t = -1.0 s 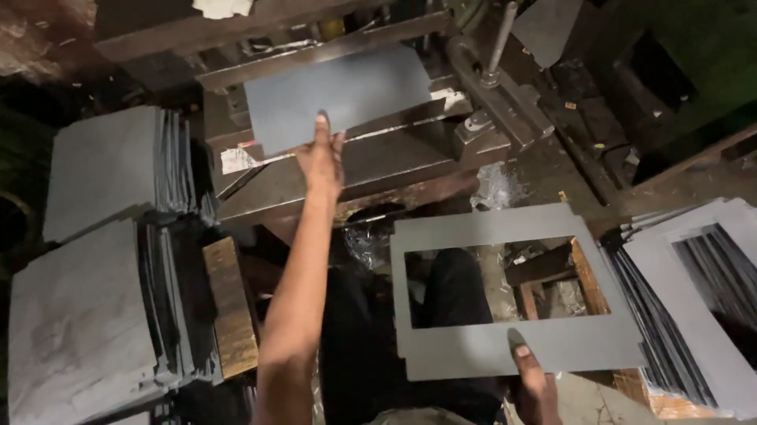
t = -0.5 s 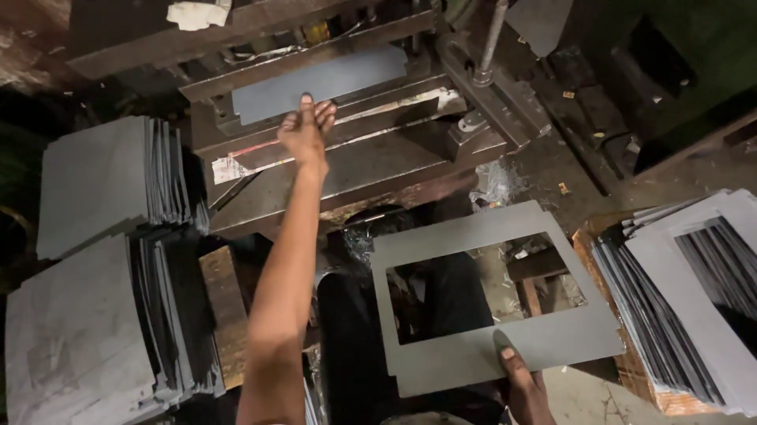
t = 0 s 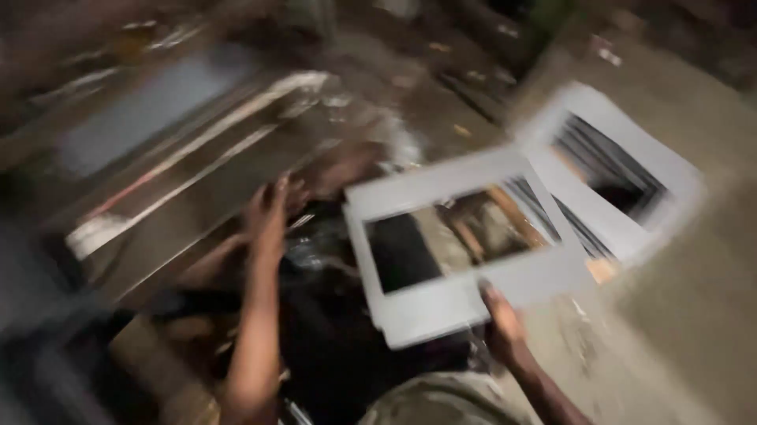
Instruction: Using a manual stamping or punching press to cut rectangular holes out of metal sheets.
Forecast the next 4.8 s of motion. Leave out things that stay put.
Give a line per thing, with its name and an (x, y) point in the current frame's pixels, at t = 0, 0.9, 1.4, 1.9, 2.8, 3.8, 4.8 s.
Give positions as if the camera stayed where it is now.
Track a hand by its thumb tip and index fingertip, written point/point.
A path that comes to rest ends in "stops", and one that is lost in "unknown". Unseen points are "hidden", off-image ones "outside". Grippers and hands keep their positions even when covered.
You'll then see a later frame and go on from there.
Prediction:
gray metal sheet with rectangular hole: (461, 241) (498, 213) stops
gray metal sheet with notched corners: (154, 112) (154, 112) (154, 112) (154, 112) (154, 112) (148, 82) (385, 227)
gray metal sheet with notched corners: hidden hidden outside outside outside (261, 330) (181, 148)
left hand: (284, 182)/(290, 178) (347, 335)/(342, 319) outside outside outside (244, 403)/(227, 396) (149, 227)/(165, 217)
right hand: (498, 290)/(478, 295) (381, 279)/(378, 296) (363, 317)/(363, 331) (354, 334)/(354, 341) (289, 204)/(286, 218) (185, 76)/(184, 117) (438, 271)/(426, 285)

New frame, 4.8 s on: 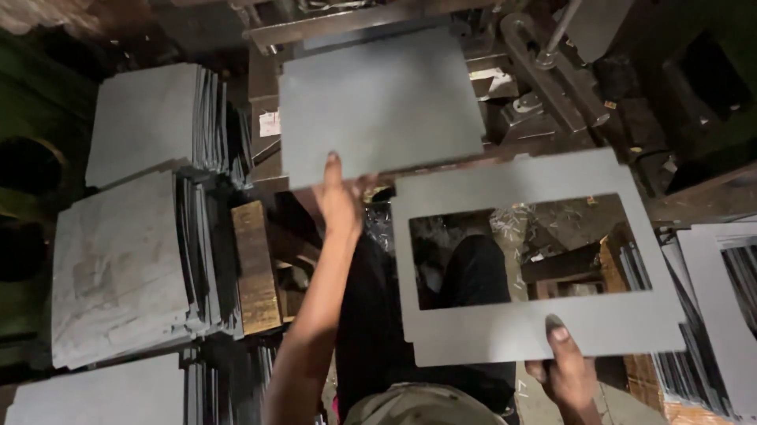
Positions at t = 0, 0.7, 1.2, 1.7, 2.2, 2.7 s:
gray metal sheet with notched corners: (530, 256) (502, 290) (512, 303) (600, 302) outside outside
gray metal sheet with notched corners: (381, 106) (390, 51) (398, 59) (420, 50) stops
left hand: (331, 158)/(339, 156) (360, 62)/(368, 75) (378, 64)/(383, 80) (439, 183)/(439, 179) (421, 285)/(421, 284) (416, 288)/(415, 284)
right hand: (557, 325)/(532, 330) (524, 351)/(518, 342) (528, 360)/(523, 351) (616, 370)/(577, 365) (681, 347)/(656, 355) (656, 309)/(742, 281)

